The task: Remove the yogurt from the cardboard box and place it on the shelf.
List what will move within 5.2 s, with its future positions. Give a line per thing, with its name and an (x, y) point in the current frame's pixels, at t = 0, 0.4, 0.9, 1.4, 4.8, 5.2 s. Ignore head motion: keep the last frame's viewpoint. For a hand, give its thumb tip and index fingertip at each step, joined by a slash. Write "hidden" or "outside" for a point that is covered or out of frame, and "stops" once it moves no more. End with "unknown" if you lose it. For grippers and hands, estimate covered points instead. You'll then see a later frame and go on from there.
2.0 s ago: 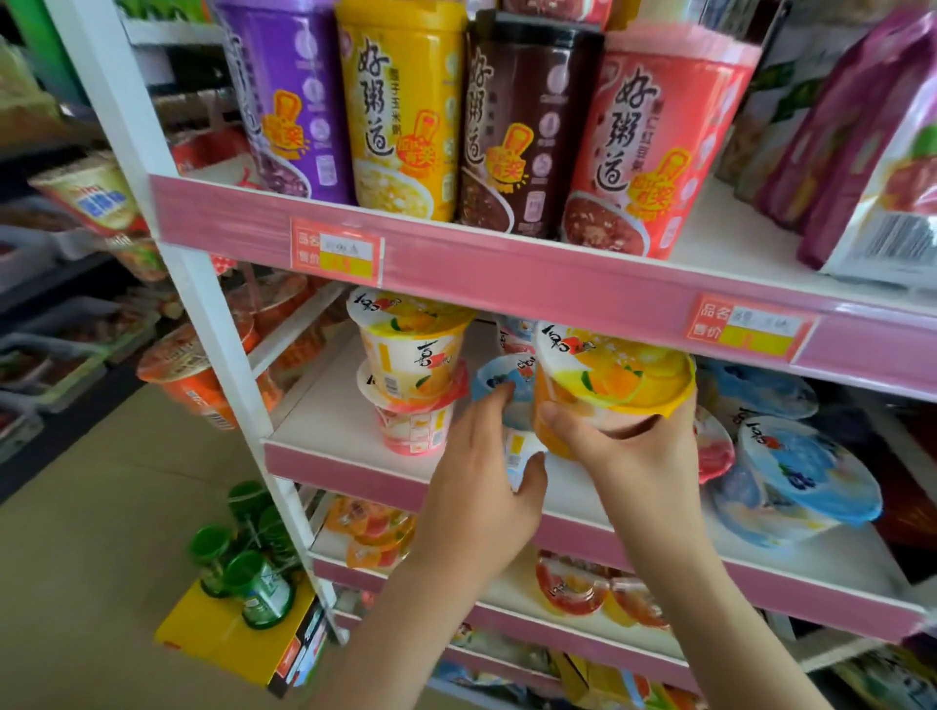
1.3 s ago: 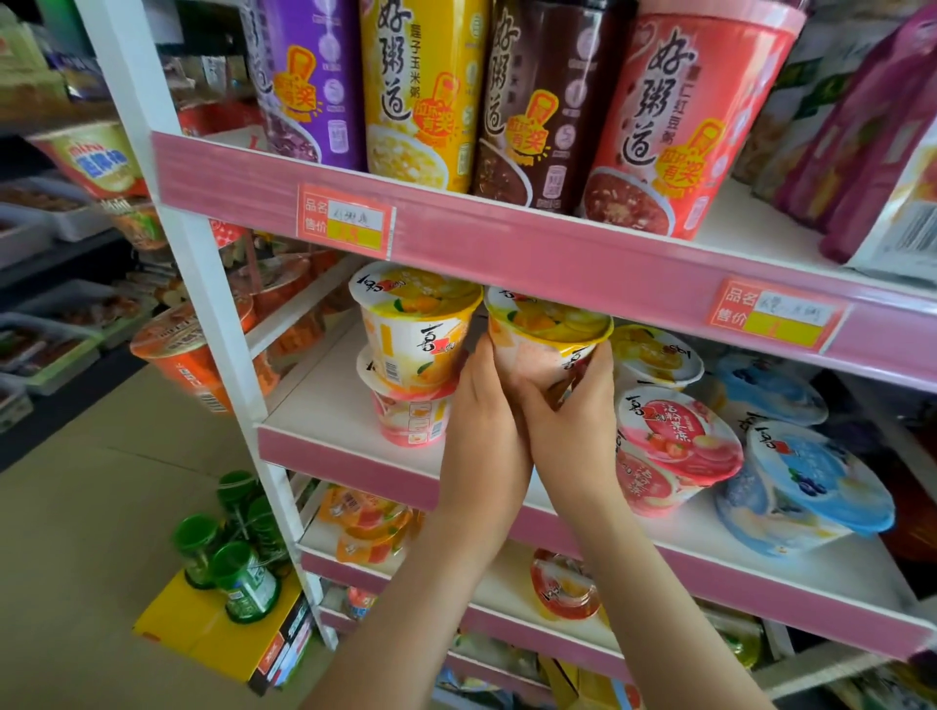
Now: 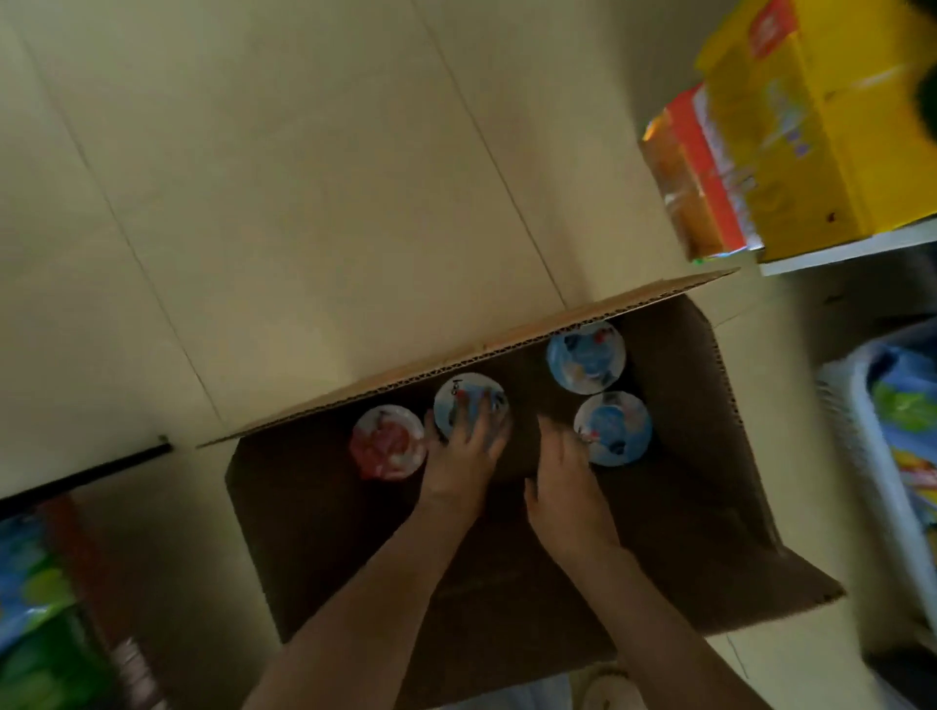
blue-lidded yogurt cup: (470, 405) (464, 404) (703, 542) hidden hidden hidden
left hand: (486, 469)/(505, 397) (482, 427)/(502, 382) (769, 661)/(787, 429) unknown
right hand: (523, 471)/(540, 399) (558, 472)/(570, 409) (695, 611)/(773, 481) unknown

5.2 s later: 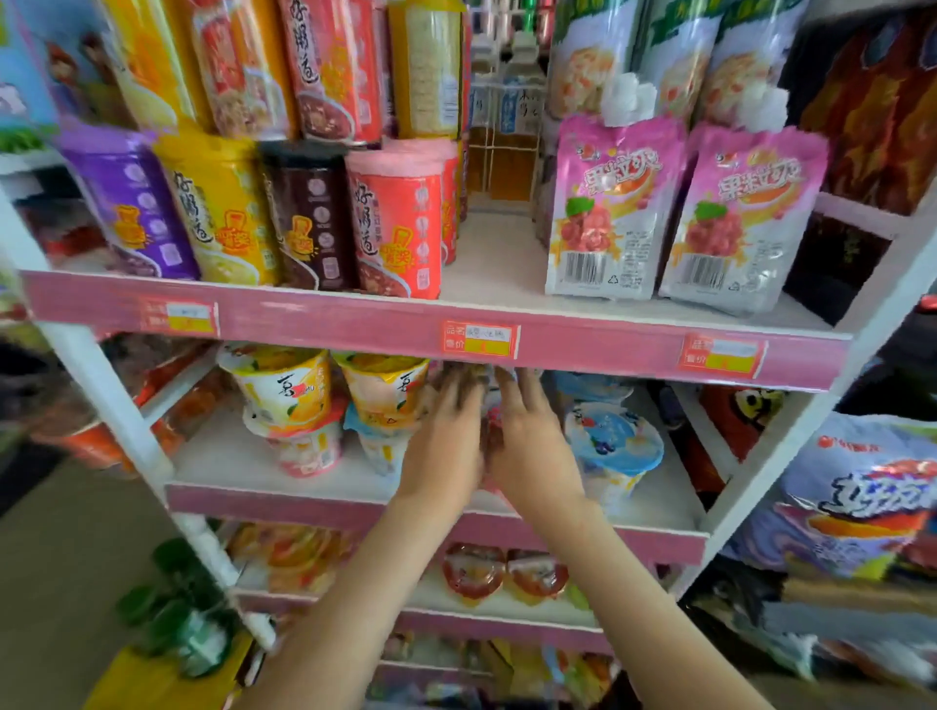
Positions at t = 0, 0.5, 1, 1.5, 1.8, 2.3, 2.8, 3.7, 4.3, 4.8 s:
pink-lidded yogurt cup: outside outside outside outside outside outside (393, 601) (598, 480) (582, 430) (537, 422)

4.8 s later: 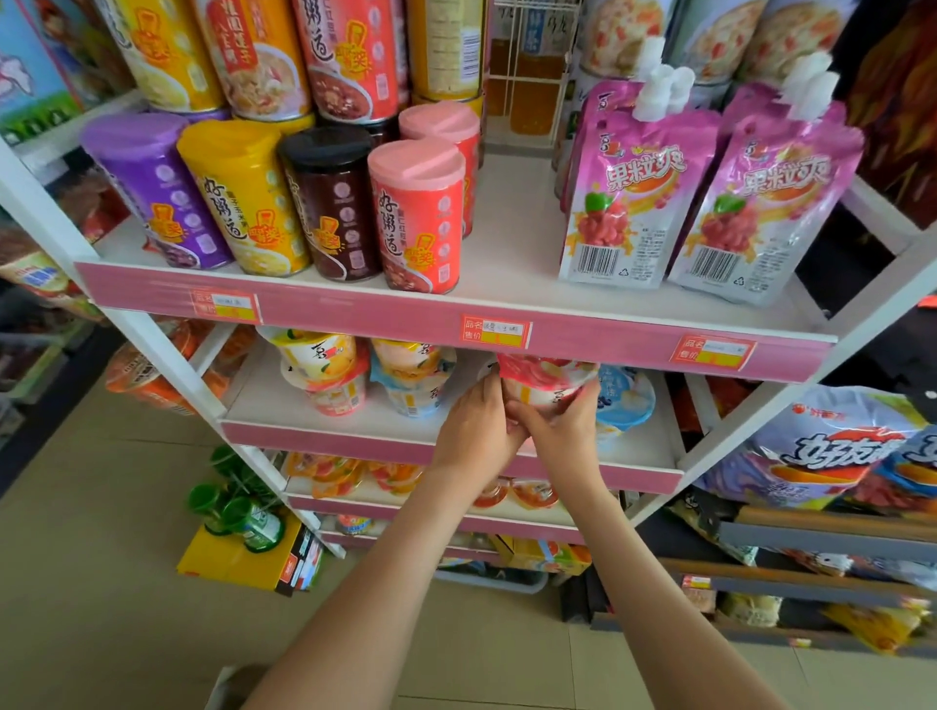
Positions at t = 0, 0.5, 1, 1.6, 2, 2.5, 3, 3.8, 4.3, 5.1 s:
pink-lidded yogurt cup: (545, 381) (533, 383) (523, 368) stops
blue-lidded yogurt cup: outside outside outside outside outside outside outside (294, 691) (534, 540) (634, 492)
left hand: (529, 409)/(501, 370) (525, 409)/(489, 365) (512, 447)/(472, 394) outside outside outside outside outside/(246, 679) (571, 647)/(514, 533) (620, 559)/(601, 438)
right hand: (505, 403)/(560, 366) (530, 408)/(571, 370) (532, 449)/(566, 390) outside/(246, 680) outside outside/(310, 689) outside/(316, 695) outside/(257, 642) (528, 627)/(565, 507) (607, 560)/(654, 486)

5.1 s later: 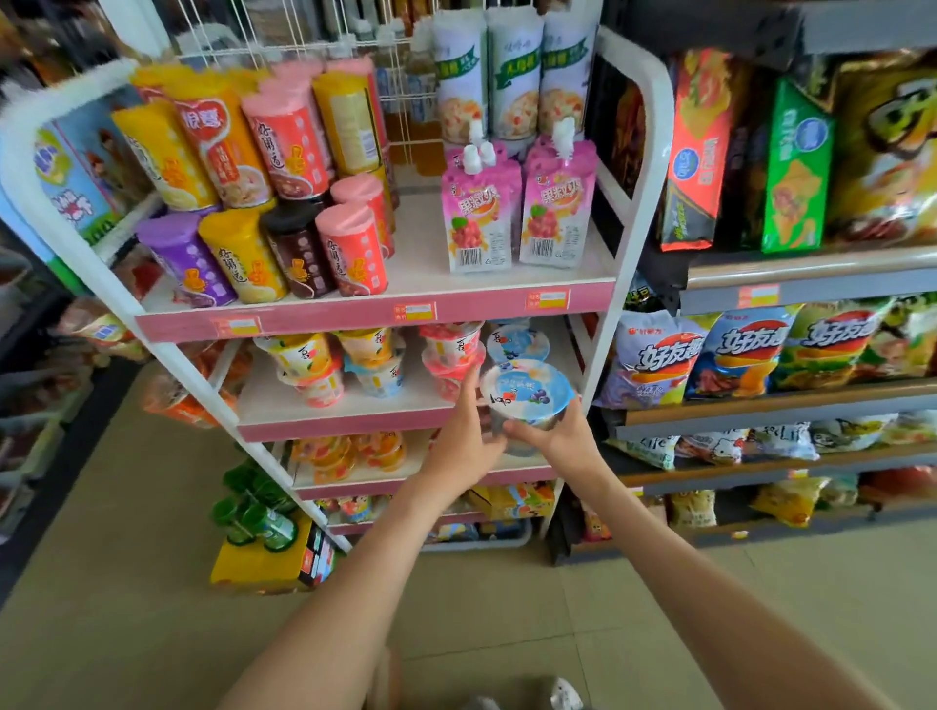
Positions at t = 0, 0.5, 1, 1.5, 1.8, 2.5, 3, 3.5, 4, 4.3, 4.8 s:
blue-lidded yogurt cup: (526, 398) (533, 353) (536, 344) (528, 335) (526, 334) (525, 334) (526, 329) (526, 311) (523, 301) (525, 313) (509, 320)
left hand: (509, 429)/(487, 360) (509, 375)/(520, 344) (523, 371)/(530, 342) (527, 349)/(518, 318) (524, 361)/(509, 328) (530, 369)/(523, 333) (525, 367)/(535, 326) (512, 336)/(523, 287) (514, 323)/(500, 275) (512, 332)/(504, 280) (492, 404)/(487, 373)
right hand: (498, 427)/(532, 389) (518, 397)/(540, 348) (524, 376)/(547, 333) (519, 361)/(542, 322) (524, 365)/(548, 325) (533, 362)/(539, 318) (541, 348)/(542, 310) (543, 320)/(538, 277) (532, 320)/(535, 267) (533, 326)/(532, 274) (505, 395)/(500, 363)

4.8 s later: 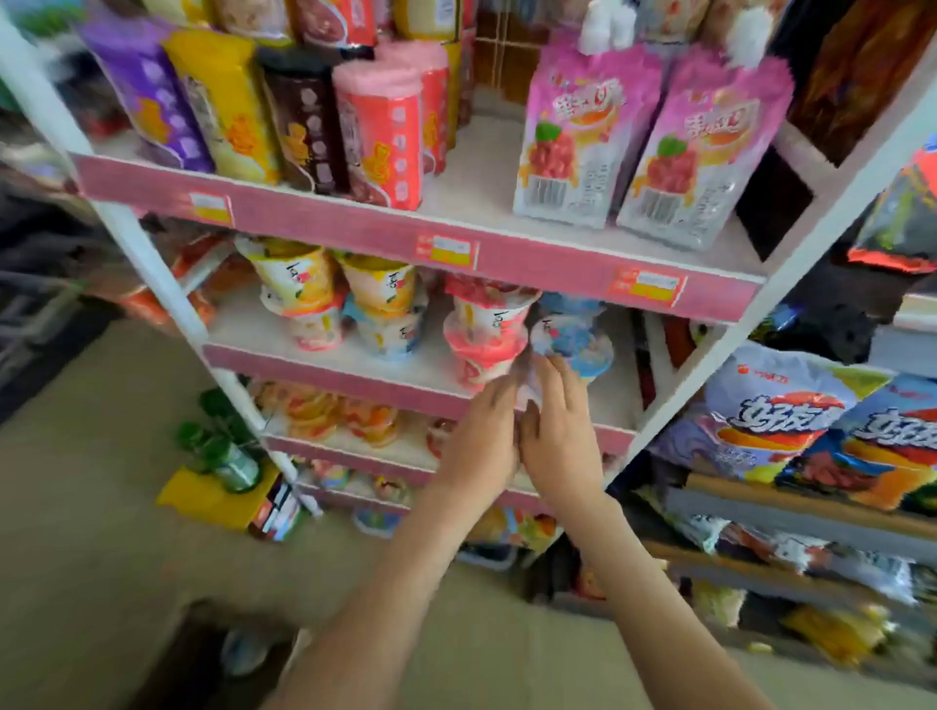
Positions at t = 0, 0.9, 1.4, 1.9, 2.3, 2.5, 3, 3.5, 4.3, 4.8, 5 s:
blue-lidded yogurt cup: (243, 650) (243, 650) (234, 655) (250, 651) (205, 703) (169, 693) (285, 549) (539, 430) (581, 355) (582, 346) (577, 341)
left hand: (514, 414)/(519, 371) outside outside outside outside/(183, 708) outside/(146, 672) (286, 616)/(279, 523) (543, 508)/(511, 414) (598, 393)/(547, 315) (589, 367)/(552, 301) (588, 357)/(552, 312)
right hand: (536, 406)/(540, 362) (204, 703)/(194, 664) (244, 681)/(223, 639) (252, 684)/(223, 642) outside/(181, 683) outside/(147, 660) (254, 623)/(265, 509) (514, 495)/(583, 395) (569, 397)/(603, 351) (576, 371)/(599, 329) (583, 364)/(600, 328)

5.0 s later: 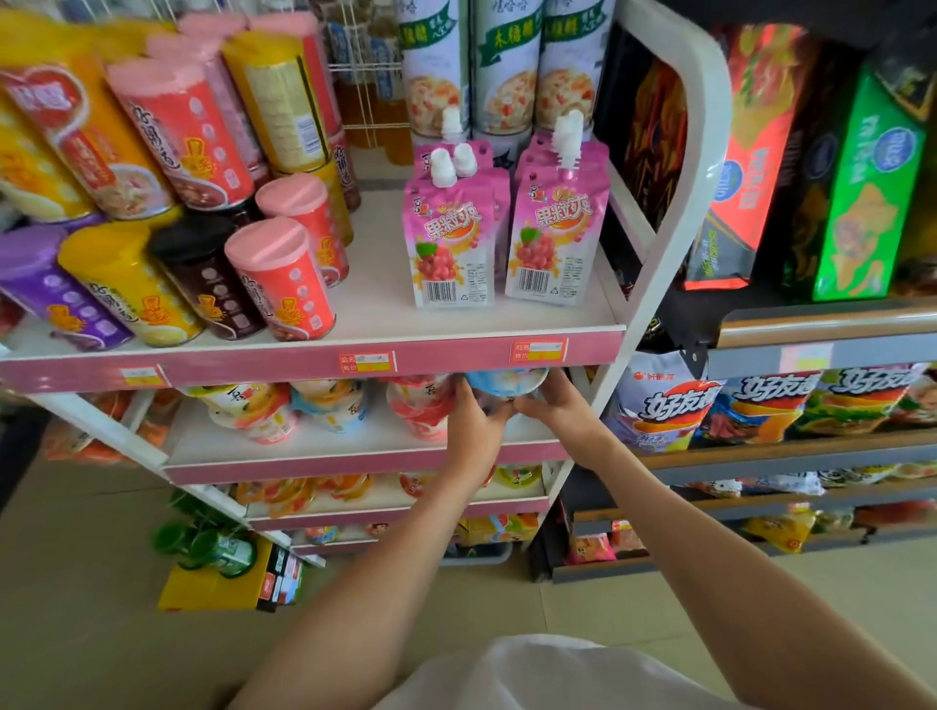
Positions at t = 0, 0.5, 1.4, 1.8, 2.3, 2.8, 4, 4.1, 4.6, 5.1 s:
pink-lidded yogurt cup: (265, 425) (265, 425) (265, 425) (265, 425) (265, 425) (256, 427) (239, 430) stops
left hand: (515, 401)/(477, 365) (507, 394)/(486, 395) (482, 443)/(483, 425) (381, 605)/(379, 588) (248, 542)/(248, 521) (218, 416)/(227, 416) (233, 415)/(204, 382) (230, 417)/(212, 391) (226, 421)/(202, 412) (302, 448)/(294, 405)
right hand: (513, 406)/(521, 367) (528, 413)/(530, 385) (508, 463)/(502, 441) (406, 587)/(397, 569) (290, 526)/(302, 487) (244, 446)/(255, 405) (246, 444)/(248, 392) (242, 450)/(241, 400) (223, 444)/(248, 401) (335, 441)/(356, 395)

